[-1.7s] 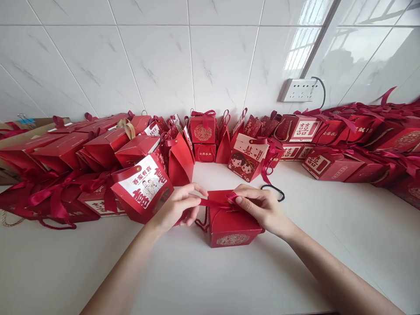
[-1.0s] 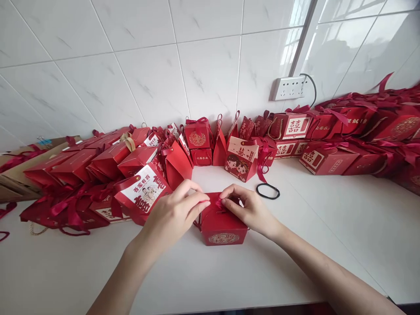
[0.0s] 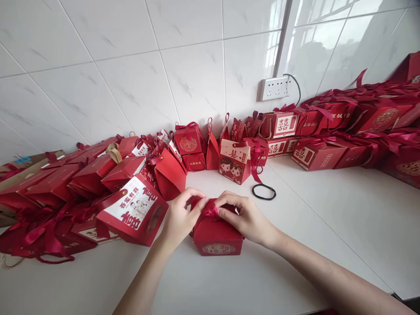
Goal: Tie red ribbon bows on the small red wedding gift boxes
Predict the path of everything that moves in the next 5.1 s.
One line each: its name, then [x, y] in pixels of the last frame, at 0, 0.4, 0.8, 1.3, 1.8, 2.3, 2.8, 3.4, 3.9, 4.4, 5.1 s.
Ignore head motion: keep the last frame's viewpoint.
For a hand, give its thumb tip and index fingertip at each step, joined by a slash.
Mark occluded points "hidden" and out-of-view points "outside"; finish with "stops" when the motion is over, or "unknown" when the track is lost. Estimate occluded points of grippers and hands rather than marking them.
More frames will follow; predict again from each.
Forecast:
small red gift box with gold emblem and red ribbon: [217, 231] [218, 232] [219, 232] [216, 234] [215, 229] [215, 227] [216, 227] [215, 227] [213, 224] [209, 224] [208, 226]
left hand: [206, 198]/[203, 201] [210, 212]/[215, 217] [217, 207]/[223, 213] [213, 208]/[220, 223] [208, 202]/[216, 213] [210, 202]/[218, 213] [205, 200]/[208, 209] [204, 208]/[200, 215] [202, 211]/[196, 217] [200, 206]/[195, 214] [197, 205]/[193, 215]
right hand: [215, 208]/[211, 214] [217, 206]/[221, 204] [218, 204]/[221, 204] [218, 205]/[220, 210] [220, 209]/[221, 210] [217, 210]/[221, 209] [228, 201]/[223, 206] [232, 203]/[223, 211] [235, 211]/[226, 223] [219, 230]/[224, 224] [221, 226]/[221, 231]

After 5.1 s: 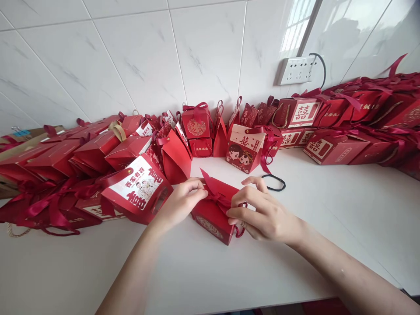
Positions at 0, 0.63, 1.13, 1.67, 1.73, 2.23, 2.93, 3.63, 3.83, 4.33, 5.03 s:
small red gift box with gold emblem and red ribbon: [217, 211] [217, 213] [218, 213] [227, 216] [227, 217] [222, 213] [224, 208] [227, 207] [228, 206] [230, 207] [231, 209]
left hand: [206, 190]/[201, 199] [207, 187]/[200, 198] [212, 183]/[212, 190] [217, 249]/[210, 174] [215, 250]/[208, 174] [196, 184]/[203, 173] [205, 195]/[202, 201] [219, 190]/[219, 179] [218, 188]/[219, 188] [227, 203]/[229, 194] [219, 204]/[234, 205]
right hand: [233, 212]/[232, 217] [228, 226]/[231, 227] [232, 209]/[251, 215] [238, 184]/[243, 192] [235, 184]/[233, 185] [241, 172]/[240, 189] [239, 226]/[217, 180] [250, 218]/[222, 181] [240, 210]/[238, 185] [235, 193]/[242, 196] [241, 205]/[240, 211]

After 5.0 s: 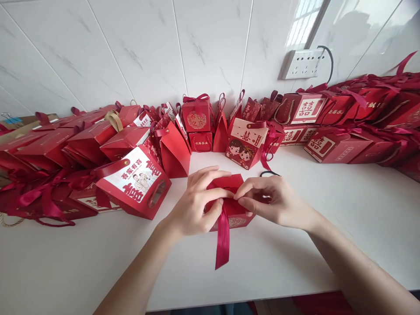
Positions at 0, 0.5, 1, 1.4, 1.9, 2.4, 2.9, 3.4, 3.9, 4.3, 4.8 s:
left hand: [218, 198]/[233, 200] [221, 198]/[235, 193] [223, 195]/[234, 186] [217, 188]/[220, 184] [214, 186]/[205, 195] [215, 188]/[202, 199] [212, 190]/[209, 197] [212, 185]/[208, 193] stops
right hand: [241, 200]/[239, 206] [243, 216]/[236, 225] [260, 244]/[250, 253] [235, 183]/[236, 177] [235, 184]/[245, 191] [237, 183]/[247, 194] [236, 187]/[240, 193] [237, 186]/[247, 192] [239, 187]/[249, 189] [241, 184]/[252, 190] [237, 193]/[250, 196]

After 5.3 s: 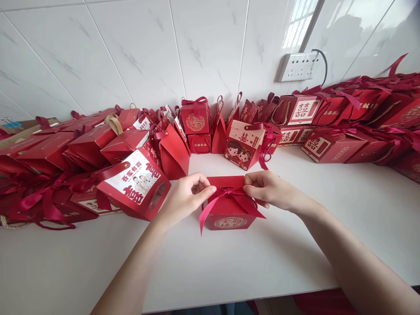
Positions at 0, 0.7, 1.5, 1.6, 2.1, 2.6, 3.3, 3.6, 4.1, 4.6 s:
left hand: [216, 187]/[208, 194] [224, 197]/[224, 189] [225, 194]/[218, 175] [224, 195]/[221, 177] [225, 195]/[229, 195] [224, 193]/[224, 197] stops
right hand: [245, 194]/[255, 194] [237, 185]/[255, 191] [236, 182]/[250, 191] [236, 180]/[249, 189] [235, 174]/[247, 185] [235, 177]/[251, 191] [241, 212]/[265, 222] [248, 214]/[267, 226] [259, 223]/[270, 235] [264, 232]/[279, 242]

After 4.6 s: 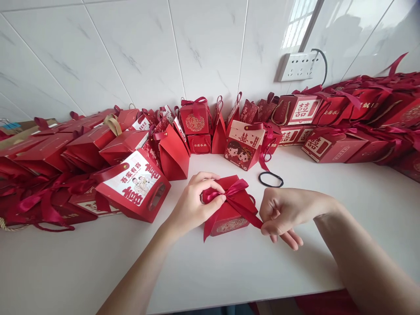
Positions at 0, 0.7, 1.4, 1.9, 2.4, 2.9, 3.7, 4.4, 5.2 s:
left hand: [222, 195]/[223, 197] [222, 194]/[223, 196] [222, 195]/[223, 196] [223, 195]/[222, 196] [223, 194]/[222, 196] [224, 194]/[223, 195] [224, 194]/[222, 196] [223, 192]/[222, 194] [217, 189]/[204, 197]
right hand: [265, 233]/[280, 243] outside/[205, 256] outside/[200, 238] outside/[201, 244] outside/[199, 259] [316, 250]/[281, 267] [249, 230]/[258, 250] [250, 212]/[273, 229] [233, 178]/[244, 191]

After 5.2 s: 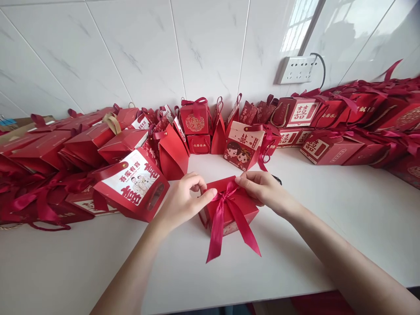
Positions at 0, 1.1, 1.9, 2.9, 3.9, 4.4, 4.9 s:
left hand: [216, 190]/[204, 198] [210, 185]/[195, 197] [210, 188]/[195, 200] [217, 187]/[214, 189] [212, 185]/[198, 197] stops
right hand: [233, 179]/[243, 192] [242, 191]/[254, 197] [247, 192]/[259, 197] [232, 191]/[227, 187] [239, 179]/[249, 193] [241, 183]/[257, 194] [240, 184]/[260, 193]

